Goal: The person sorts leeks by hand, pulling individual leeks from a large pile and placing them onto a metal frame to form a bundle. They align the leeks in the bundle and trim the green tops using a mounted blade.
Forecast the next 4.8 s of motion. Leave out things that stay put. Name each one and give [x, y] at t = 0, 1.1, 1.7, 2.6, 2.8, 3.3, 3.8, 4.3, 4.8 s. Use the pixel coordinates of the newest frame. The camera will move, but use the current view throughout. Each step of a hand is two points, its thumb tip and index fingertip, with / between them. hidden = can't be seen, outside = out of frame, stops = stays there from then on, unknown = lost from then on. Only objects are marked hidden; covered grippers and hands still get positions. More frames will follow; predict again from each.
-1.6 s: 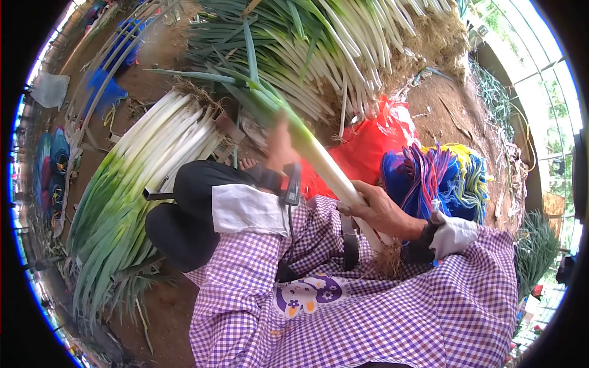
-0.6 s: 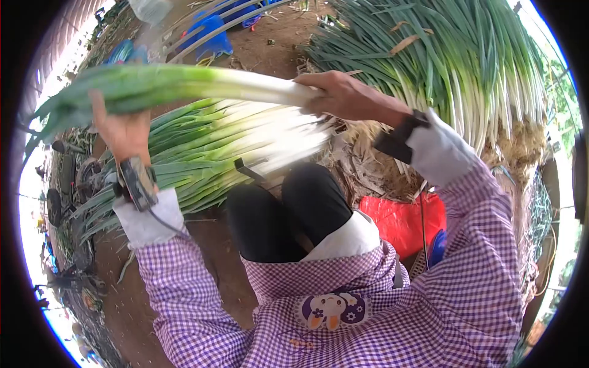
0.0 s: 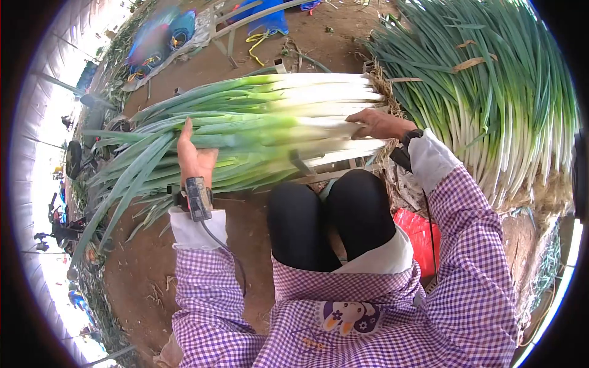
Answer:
bunch of leeks: [276, 129] [265, 131] [277, 128] [286, 136] [286, 136] [286, 136] hidden hidden hidden
left hand: [186, 119]/[197, 114] [103, 162]/[99, 189] [253, 129]/[248, 106] [260, 134]/[250, 132] [260, 133]/[252, 130] [262, 137]/[256, 123] [258, 137]/[253, 125] stops
right hand: [352, 140]/[344, 124] [352, 141]/[345, 125] [352, 140]/[345, 126] [343, 144]/[341, 122] [338, 146]/[334, 124] [340, 146]/[339, 126] [428, 161]/[431, 152] [441, 178]/[451, 176] [432, 181]/[441, 178]

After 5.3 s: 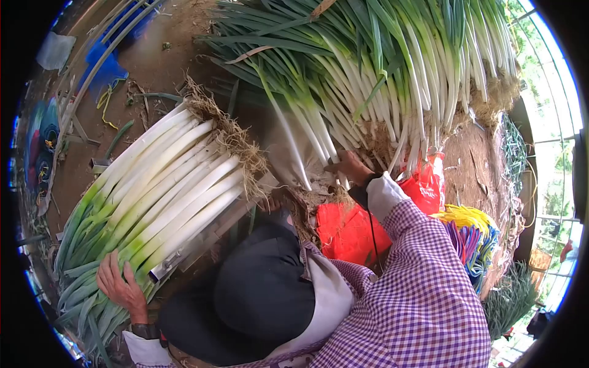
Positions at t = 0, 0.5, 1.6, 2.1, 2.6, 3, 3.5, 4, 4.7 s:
single thick leek: hidden [316, 106] [353, 189] hidden [101, 260] [104, 251] [111, 244] [125, 236] hidden
single thin leek: [274, 105] [267, 119] stops
left hand: [123, 264]/[111, 252] [123, 264]/[111, 252] [124, 267]/[111, 260] [124, 270]/[111, 263] [124, 269]/[110, 261] [124, 270]/[109, 260] [115, 273]/[97, 266] [111, 258]/[99, 249] [110, 256]/[99, 245]
right hand: [326, 170]/[330, 165] [338, 151]/[339, 146] [398, 271]/[396, 248] outside [143, 218]/[133, 210] [158, 210]/[148, 202] [160, 206]/[155, 201] [162, 208]/[156, 198] [323, 134]/[326, 129]

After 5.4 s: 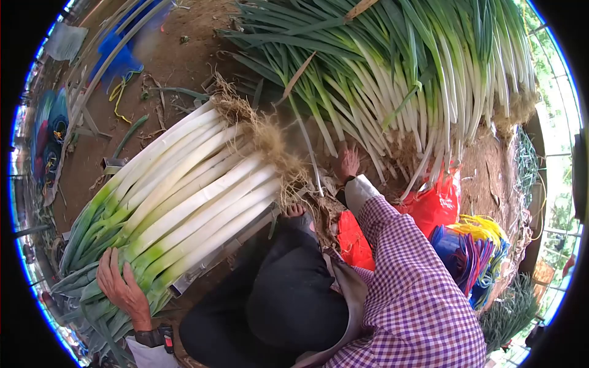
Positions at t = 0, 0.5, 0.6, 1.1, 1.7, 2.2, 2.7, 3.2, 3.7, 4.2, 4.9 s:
small bunch of leeks: [317, 103] [325, 115] [326, 115] [318, 108] [341, 110] [461, 135] hidden [128, 213] [115, 229] [118, 221] [126, 215]
left hand: [122, 266]/[111, 251] [122, 264]/[110, 249] [121, 263]/[110, 249] [122, 264]/[111, 250] [123, 266]/[110, 256] [123, 270]/[111, 263] [125, 270]/[111, 263] [125, 269]/[108, 260] [96, 265]/[78, 252] [99, 253]/[90, 242] [104, 249]/[93, 238]
right hand: [331, 156]/[343, 144] [342, 157]/[345, 150] [342, 156]/[345, 148] [329, 157]/[338, 150] [373, 175]/[372, 166] [496, 304]/[495, 278] unknown

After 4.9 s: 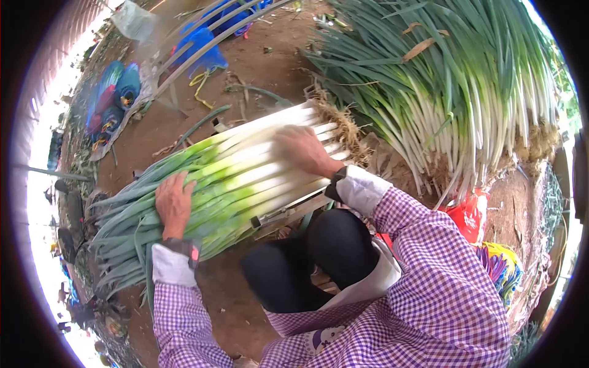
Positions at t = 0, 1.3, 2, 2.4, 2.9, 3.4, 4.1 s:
left hand: [193, 182]/[185, 172] [183, 203]/[171, 187] [120, 260]/[105, 254] [123, 246]/[121, 246] [111, 274]/[100, 269] [199, 189]/[184, 169] [206, 185]/[194, 176]
right hand: [278, 155]/[276, 134] [259, 170]/[250, 153] [259, 169]/[250, 152] [260, 168]/[250, 152] [259, 168]/[252, 152] [257, 169]/[253, 152] [298, 155]/[301, 132]

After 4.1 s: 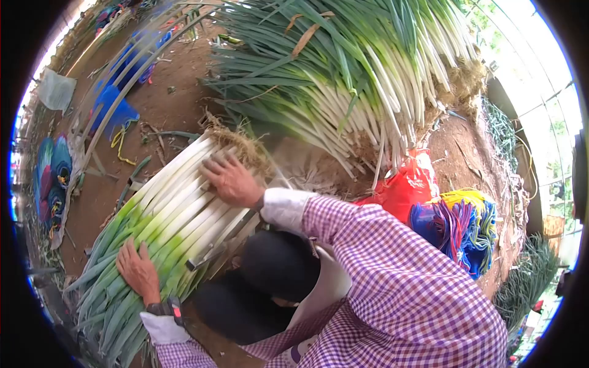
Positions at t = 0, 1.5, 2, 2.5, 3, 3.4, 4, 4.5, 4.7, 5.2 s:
small bunch of leeks: hidden hidden hidden [295, 130] [287, 133] [283, 147] [286, 150] stops
right hand: [207, 189]/[202, 166] [328, 164]/[332, 155] [337, 160]/[338, 150] [338, 163]/[338, 152] [333, 167]/[335, 163] [329, 180]/[338, 175] [314, 174]/[316, 167] [330, 182]/[330, 172] [328, 184]/[332, 177] [325, 179]/[326, 169]

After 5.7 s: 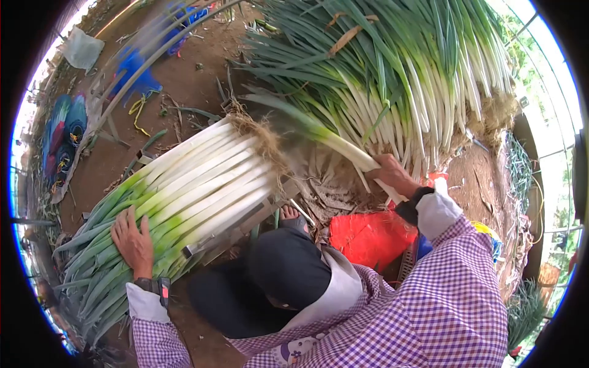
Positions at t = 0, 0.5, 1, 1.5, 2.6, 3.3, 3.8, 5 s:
small bunch of leeks: [318, 132] [254, 25] [85, 168] [135, 193] [139, 181] [151, 171] [146, 176] [146, 176]
left hand: [141, 219]/[129, 208] [143, 221]/[129, 211] [142, 220]/[128, 209] [142, 221]/[126, 208] [120, 211]/[113, 203] [120, 210]/[114, 200] [119, 209]/[112, 197] [125, 210]/[119, 201]
right hand: [366, 177]/[368, 169] [373, 102]/[374, 93] [149, 152]/[142, 145] [186, 172]/[180, 161] [185, 165]/[185, 152] [196, 163]/[189, 147] [207, 157]/[209, 156] [226, 140]/[225, 127]

